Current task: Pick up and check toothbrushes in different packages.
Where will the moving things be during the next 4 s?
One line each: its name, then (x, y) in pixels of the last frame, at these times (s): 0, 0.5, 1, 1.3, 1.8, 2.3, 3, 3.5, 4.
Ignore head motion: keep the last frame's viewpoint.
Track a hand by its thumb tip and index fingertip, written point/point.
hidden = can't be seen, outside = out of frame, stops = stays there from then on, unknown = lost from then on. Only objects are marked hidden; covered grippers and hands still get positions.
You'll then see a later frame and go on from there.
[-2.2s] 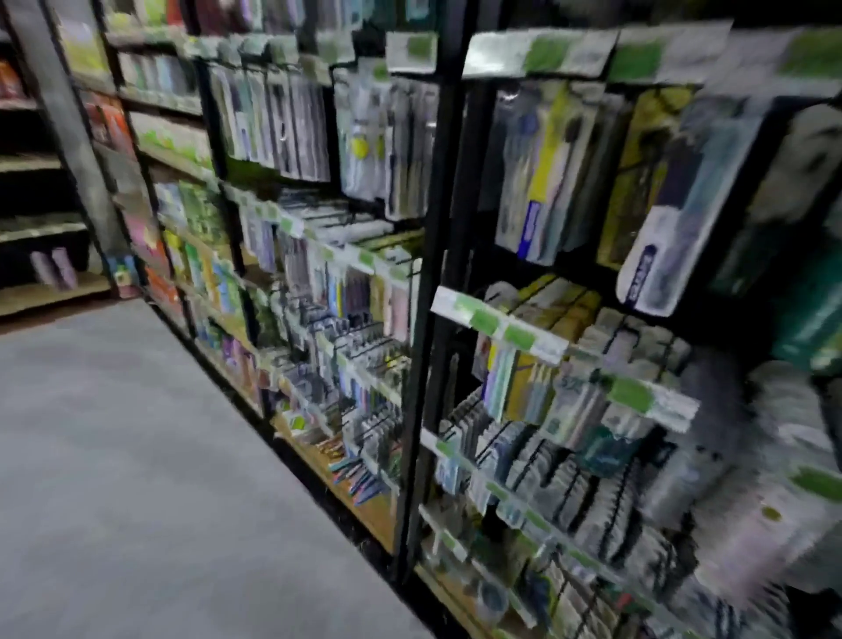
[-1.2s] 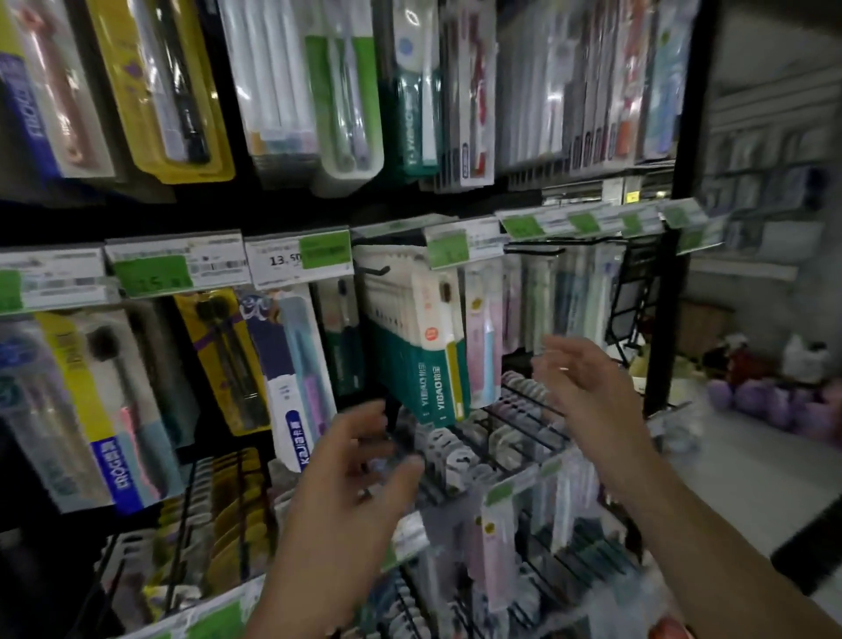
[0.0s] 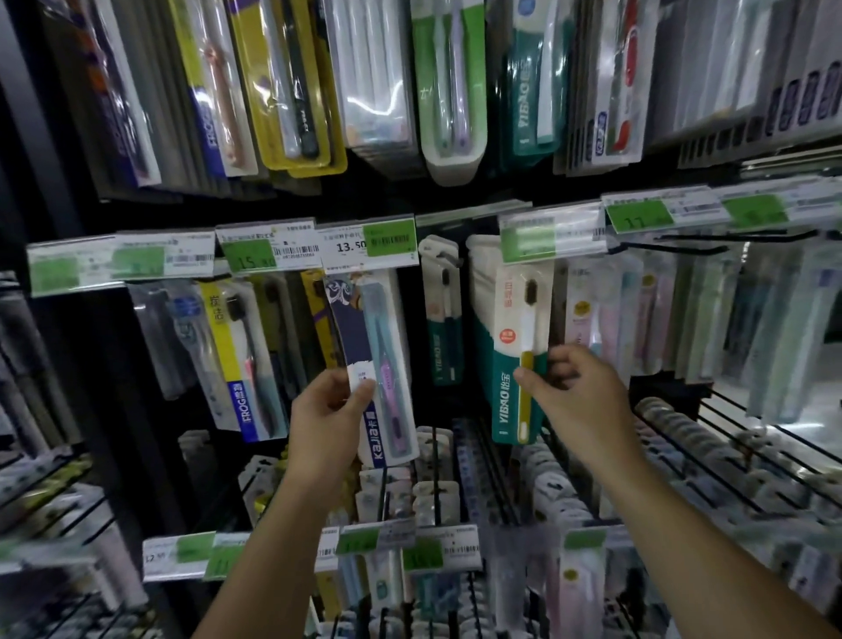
navy and white Kajia toothbrush pack: (374, 366) (363, 381) (377, 349) stops
Yibao pack with yellow toothbrush: (521, 349) (542, 369) (535, 377) (524, 376) (512, 382) (502, 382) (480, 382) (548, 388) (534, 395)
pink pack with light blue toothbrush: (595, 316) (595, 316) (595, 316) (595, 316) (580, 336) (621, 358) (644, 358) stops
left hand: (366, 376)/(371, 388) (348, 399)/(354, 395) (395, 389)/(377, 371) (529, 386)/(533, 391) (521, 379)/(533, 389) (515, 394)/(527, 384) (492, 394)/(504, 371) (562, 401)/(560, 378) (544, 412)/(546, 379)
right hand: (515, 370)/(536, 362) (520, 381)/(518, 383) (544, 389)/(536, 378) (580, 403)/(562, 410) (576, 352)/(582, 352) (639, 351)/(630, 345) (662, 363)/(642, 344) (661, 363)/(645, 345) (658, 359)/(648, 339)

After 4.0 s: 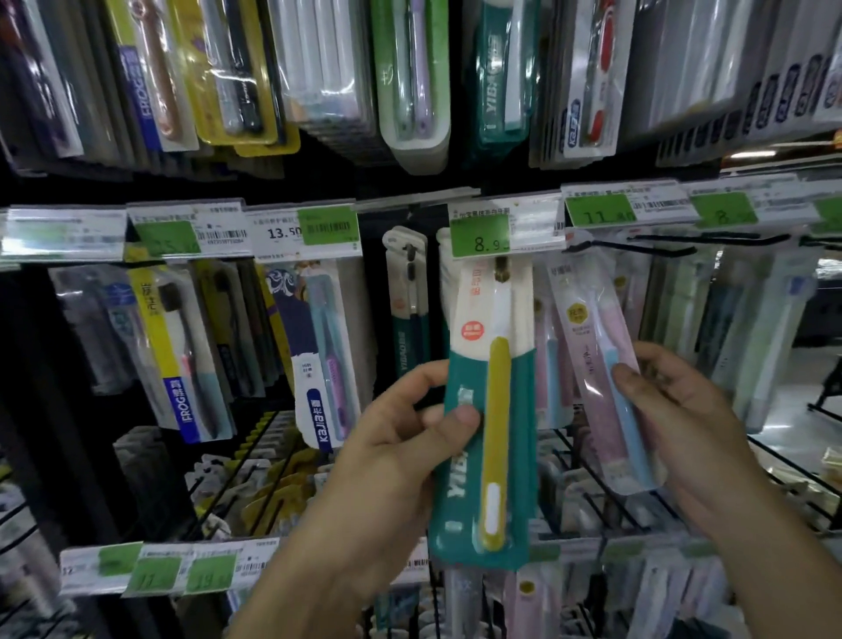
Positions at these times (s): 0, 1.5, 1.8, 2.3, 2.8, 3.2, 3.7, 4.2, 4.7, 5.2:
Yibao pack with yellow toothbrush: (489, 402) (403, 372) (411, 385) (398, 372) (415, 393) (397, 385) (413, 384) (412, 362) (406, 336) (406, 283)
pink pack with light blue toothbrush: (604, 369) (580, 358) stops
left hand: (481, 427)/(489, 389) (398, 413)/(410, 398) (406, 426)/(423, 400) (400, 405)/(413, 382) (410, 431)/(428, 405) (399, 417)/(411, 382) (404, 420)/(422, 391) (406, 390)/(417, 372) (404, 372)/(390, 356) (490, 372)/(470, 367)
right hand: (618, 368)/(608, 345) (596, 385)/(575, 374) (598, 388)/(576, 372) (588, 386)/(568, 372) (592, 387)/(571, 376) (596, 386)/(574, 372) (595, 388)/(574, 370) stops

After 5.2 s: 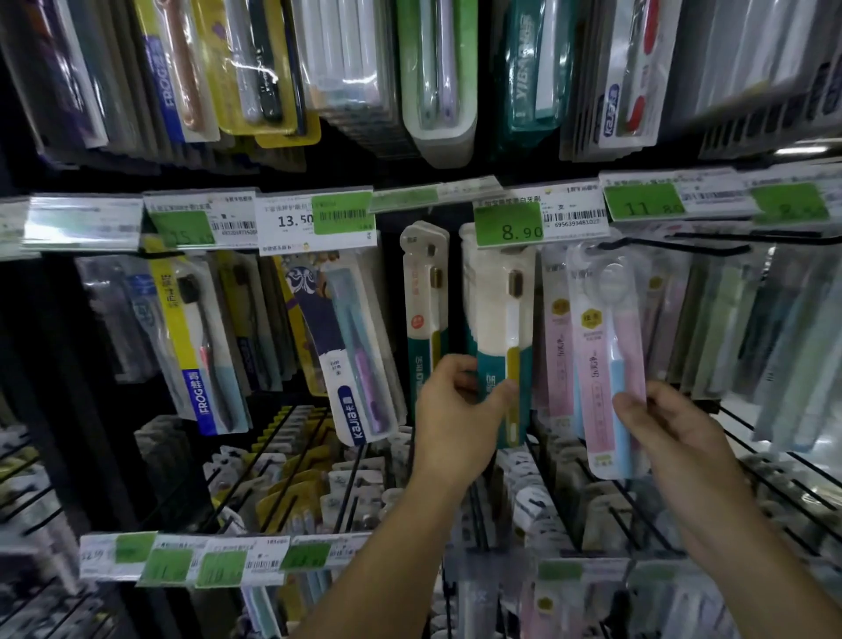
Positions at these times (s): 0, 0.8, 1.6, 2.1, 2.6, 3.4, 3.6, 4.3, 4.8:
Yibao pack with yellow toothbrush: (505, 345) (485, 386) (519, 380) (418, 378) (430, 356) (434, 295) (434, 295) (434, 295) hidden
Yibao pack with navy toothbrush: hidden hidden hidden (501, 339) (501, 339) (501, 339) (504, 336) (493, 386) (412, 370)
left hand: (513, 375)/(492, 369) (481, 327)/(495, 337) (501, 332)/(520, 316) (399, 343)/(416, 339) (416, 320)/(422, 322) (483, 353)/(456, 308) (519, 331)/(475, 302) (484, 337)/(497, 344) (396, 345)/(400, 358)
right hand: (622, 398)/(602, 376) (626, 397)/(603, 381) (623, 384)/(600, 369) (620, 384)/(601, 363) (620, 382)/(601, 363) (626, 383)/(606, 365) (625, 383)/(603, 365) (615, 379)/(600, 366) (615, 382)/(596, 368)

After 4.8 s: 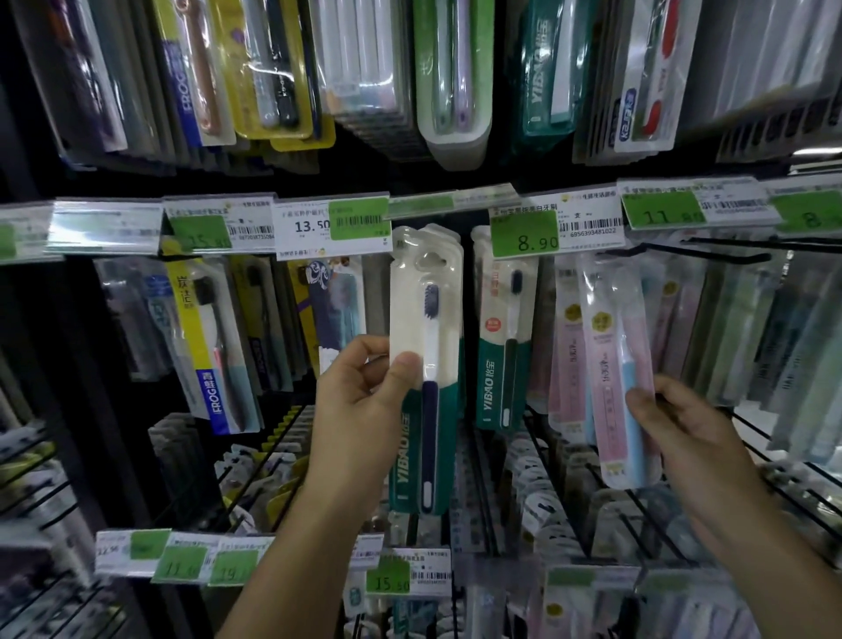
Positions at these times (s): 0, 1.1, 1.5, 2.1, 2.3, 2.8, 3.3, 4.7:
Yibao pack with navy toothbrush: (425, 375) (441, 352) (438, 337) (448, 334) (448, 327) (441, 309) stops
Yibao pack with dark green toothbrush: (505, 340) (505, 340) (505, 340) (505, 340) (505, 340) (509, 339) (507, 359) (402, 397)
left hand: (409, 350)/(413, 364) (428, 324)/(432, 316) (425, 323)/(422, 306) (459, 282)/(445, 248) (454, 271)/(450, 246) (522, 345)/(480, 315) (507, 350)/(512, 323) (398, 411)/(412, 367)
right hand: (629, 390)/(610, 376) (636, 390)/(621, 375) (636, 394)/(620, 376) (643, 390)/(624, 377) (643, 393)/(626, 376) (642, 396)/(619, 373) (650, 392)/(637, 382) (630, 391)/(610, 381)

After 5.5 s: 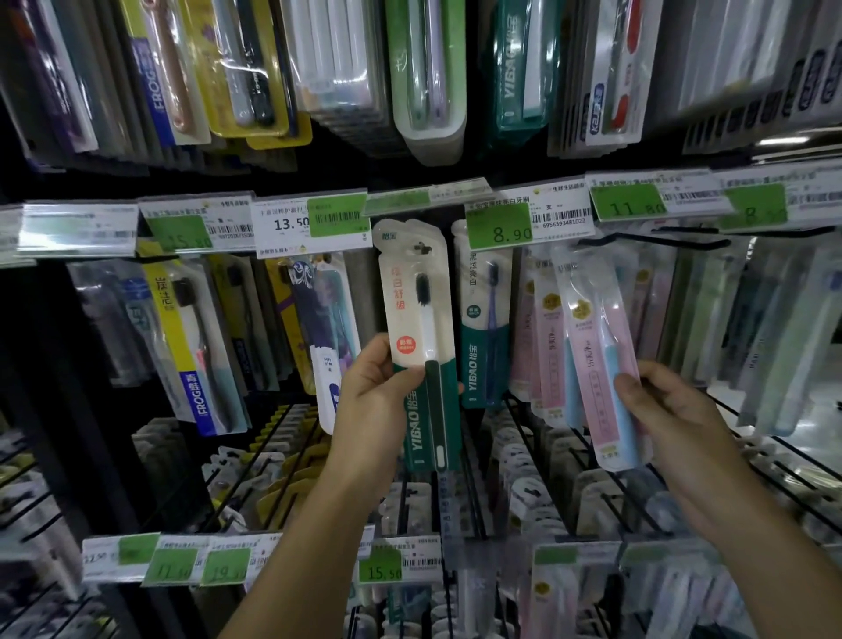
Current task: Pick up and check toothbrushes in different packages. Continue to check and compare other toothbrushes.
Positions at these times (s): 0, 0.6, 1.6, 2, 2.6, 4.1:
Yibao pack with dark green toothbrush: (422, 353) (421, 344) (417, 314) (422, 324) (415, 345) (466, 311)
pink pack with light blue toothbrush: (601, 356) (600, 356) (581, 339) (581, 339) (581, 339) (586, 349)
left hand: (414, 368)/(432, 334) (418, 347)/(425, 326) (403, 298)/(394, 293) (379, 245)/(419, 261) (363, 244)/(428, 252) (446, 234)/(430, 199)
right hand: (623, 377)/(599, 363) (616, 379)/(595, 362) (446, 294)/(449, 278) (463, 236)/(412, 265) (461, 253)/(393, 268) (584, 325)/(588, 326)

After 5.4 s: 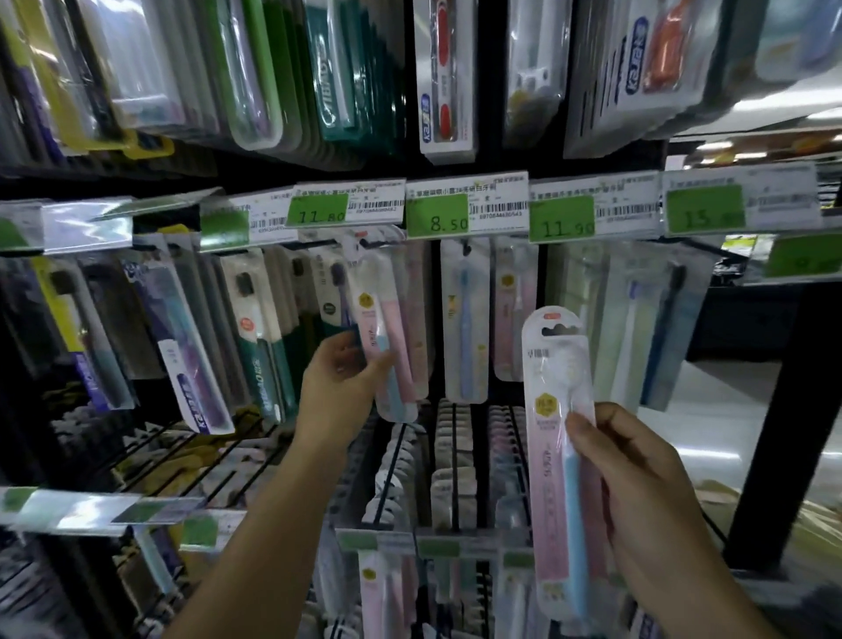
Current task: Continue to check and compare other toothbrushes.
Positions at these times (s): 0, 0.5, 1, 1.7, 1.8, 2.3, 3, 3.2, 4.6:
pink pack with light blue toothbrush: (563, 464) (547, 445) (525, 445) (592, 463) (593, 467) (585, 464) (572, 460) (573, 460) (542, 355)
pink pack with light blue toothbrush: (383, 329) (378, 344) (367, 349) (339, 358) (337, 356) (325, 354) (335, 359) (330, 360) (435, 450)
left hand: (386, 344)/(364, 332) (373, 362)/(381, 362) (354, 368)/(360, 362) (324, 365)/(343, 363) (321, 363)/(348, 360) (311, 344)/(343, 343) (323, 366)/(323, 351) (317, 368)/(321, 353) (440, 487)/(425, 458)
right hand: (570, 422)/(546, 420) (565, 406)/(538, 399) (535, 398)/(514, 400) (601, 417)/(582, 411) (603, 417)/(583, 412) (593, 417)/(574, 415) (577, 415)/(560, 413) (584, 417)/(565, 413) (558, 322)/(540, 325)

